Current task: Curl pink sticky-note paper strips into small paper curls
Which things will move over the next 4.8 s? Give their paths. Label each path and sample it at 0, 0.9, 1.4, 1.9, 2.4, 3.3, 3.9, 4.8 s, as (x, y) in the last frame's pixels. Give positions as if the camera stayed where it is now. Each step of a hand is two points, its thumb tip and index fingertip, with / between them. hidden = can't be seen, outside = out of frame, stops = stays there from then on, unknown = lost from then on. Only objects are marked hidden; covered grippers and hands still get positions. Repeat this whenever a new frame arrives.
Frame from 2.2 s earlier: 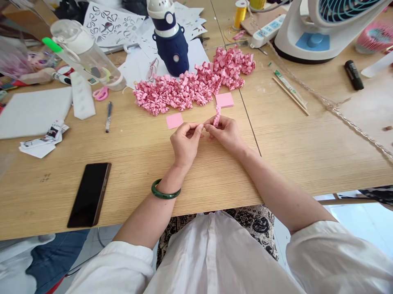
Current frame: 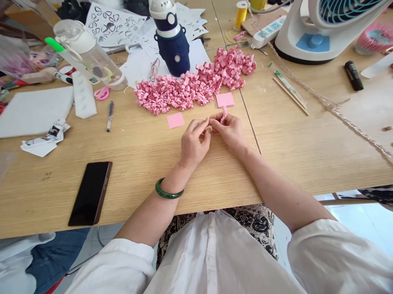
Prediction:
pink curled paper strip: (223, 117) (222, 124) (217, 117) stops
left hand: (208, 128)/(213, 121) (208, 126)/(210, 129) (207, 124)/(205, 131) (206, 124)/(205, 128) (207, 126)/(203, 128) (207, 124)/(204, 126) (205, 120)/(204, 127) (206, 125)/(206, 127)
right hand: (206, 119)/(209, 121) (204, 126)/(212, 126) (207, 125)/(206, 125) (203, 126)/(208, 129) (204, 126)/(208, 129) (203, 125)/(206, 129) (203, 123)/(208, 127) (204, 123)/(210, 127)

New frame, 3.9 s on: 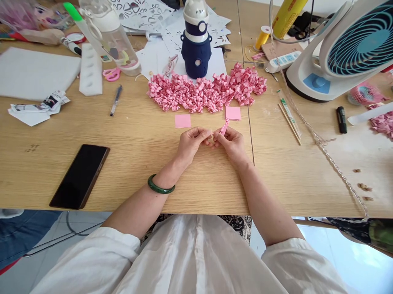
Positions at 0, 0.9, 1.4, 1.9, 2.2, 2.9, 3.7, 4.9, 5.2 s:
pink curled paper strip: (224, 128) (223, 130) (220, 128) (216, 128) (215, 128) (218, 126) (213, 129) stops

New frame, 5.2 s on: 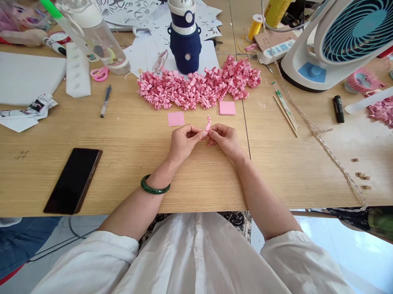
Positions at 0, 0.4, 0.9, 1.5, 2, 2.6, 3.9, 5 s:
pink curled paper strip: (208, 126) (210, 126) (204, 128) (209, 134) (205, 138) (207, 135) (207, 129) (203, 129)
left hand: (209, 132)/(203, 134) (206, 133)/(203, 136) (207, 127)/(204, 129) (209, 132)/(208, 138) (210, 128)/(203, 131) (208, 132)/(205, 122) (209, 133)/(207, 124) (210, 137)/(209, 127)

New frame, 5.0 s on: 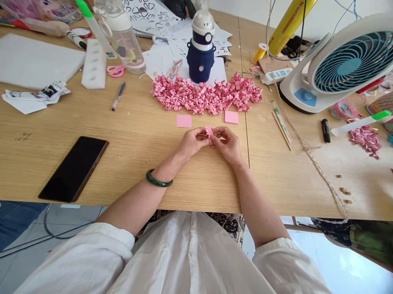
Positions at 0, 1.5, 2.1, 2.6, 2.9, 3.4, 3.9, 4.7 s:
pink curled paper strip: (209, 133) (210, 135) (214, 137) (218, 139) (213, 136) (213, 137) (211, 141) (211, 142)
left hand: (215, 141)/(214, 132) (213, 136)/(213, 129) (216, 136)/(221, 133) (213, 134)/(213, 135) (215, 132)/(212, 133) (215, 132)/(218, 131) (213, 132)/(211, 134) (215, 135)/(212, 137)
right hand: (208, 136)/(212, 134) (209, 134)/(212, 135) (211, 133)/(214, 140) (218, 130)/(215, 138) (227, 124)/(215, 129) (214, 132)/(213, 137) stops

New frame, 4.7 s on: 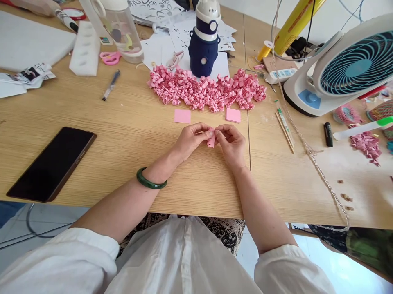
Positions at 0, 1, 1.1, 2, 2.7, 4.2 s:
pink curled paper strip: (211, 140) (206, 141) (206, 142) (203, 134) (208, 136) (207, 138)
right hand: (214, 130)/(216, 131) (213, 133)/(210, 135) (213, 134)/(209, 135) (217, 136)/(204, 128) (214, 130)/(213, 132) (213, 132)/(214, 137)

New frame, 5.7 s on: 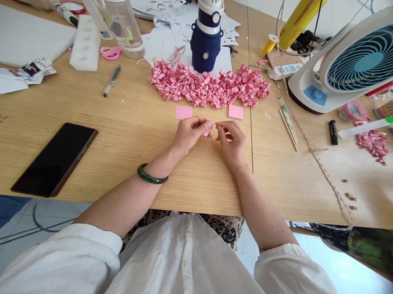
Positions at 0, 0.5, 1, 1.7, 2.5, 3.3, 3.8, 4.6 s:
left hand: (217, 121)/(211, 128) (216, 128)/(213, 124) (218, 131)/(216, 126) (215, 129)/(214, 123) (213, 129)/(211, 122) (213, 122)/(209, 114) (217, 127)/(214, 121) (219, 128)/(217, 123)
right hand: (219, 127)/(214, 126) (214, 127)/(217, 132) (215, 129)/(217, 133) (215, 130)/(215, 134) (215, 131)/(209, 134) (219, 128)/(213, 124) (216, 129)/(216, 134) (217, 125)/(218, 129)

